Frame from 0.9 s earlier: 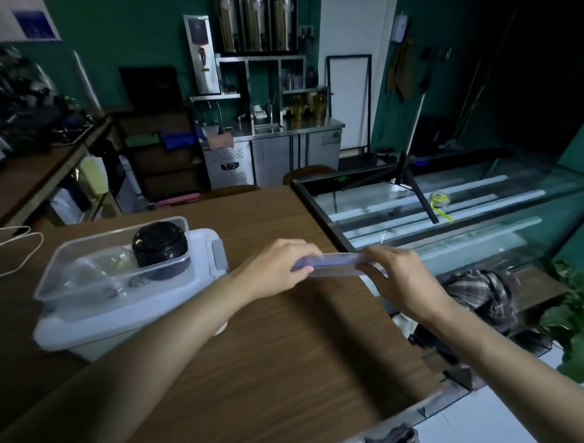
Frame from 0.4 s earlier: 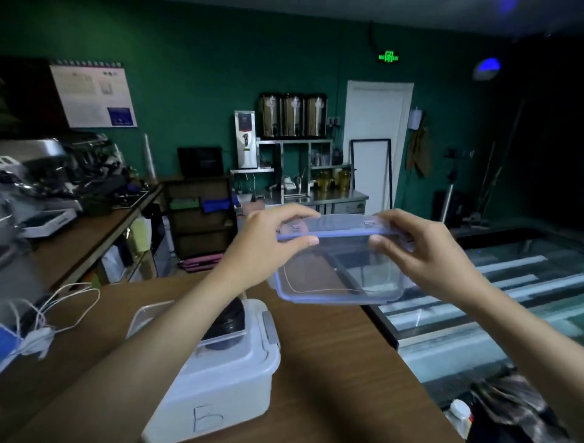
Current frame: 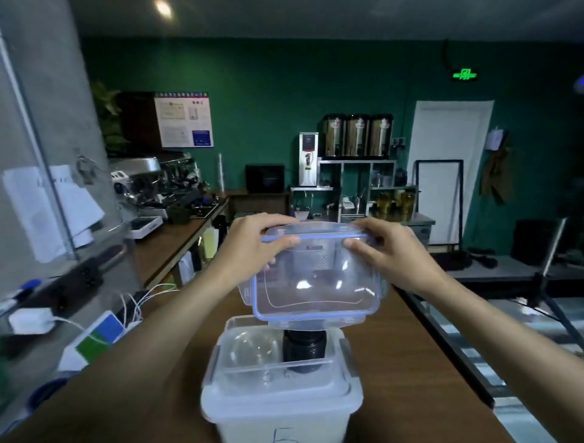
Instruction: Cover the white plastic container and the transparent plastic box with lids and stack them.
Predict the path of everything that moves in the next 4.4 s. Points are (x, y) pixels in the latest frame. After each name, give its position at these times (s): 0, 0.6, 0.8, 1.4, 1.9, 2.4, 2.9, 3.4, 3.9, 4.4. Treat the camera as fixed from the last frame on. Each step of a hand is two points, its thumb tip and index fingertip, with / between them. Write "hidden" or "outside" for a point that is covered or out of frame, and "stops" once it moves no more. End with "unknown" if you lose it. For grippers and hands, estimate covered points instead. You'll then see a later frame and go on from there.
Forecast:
clear plastic lid with blue rim: (314, 276) (275, 330) (277, 334) (280, 338) (278, 338) (276, 339) (278, 338) stops
left hand: (296, 237)/(298, 218) (262, 295)/(263, 291) (263, 301)/(264, 298) (255, 307)/(259, 305) (243, 299)/(243, 302) (241, 328)/(233, 323) (240, 325)/(232, 328) (243, 317)/(229, 310) (257, 377)/(267, 303) (260, 376)/(273, 304)
right hand: (346, 241)/(348, 227) (296, 294)/(307, 303) (297, 301)/(307, 303) (310, 305)/(315, 320) (308, 297)/(322, 293) (315, 325)/(323, 313) (317, 327)/(328, 331) (310, 321)/(337, 312) (311, 377)/(296, 302) (308, 376)/(295, 304)

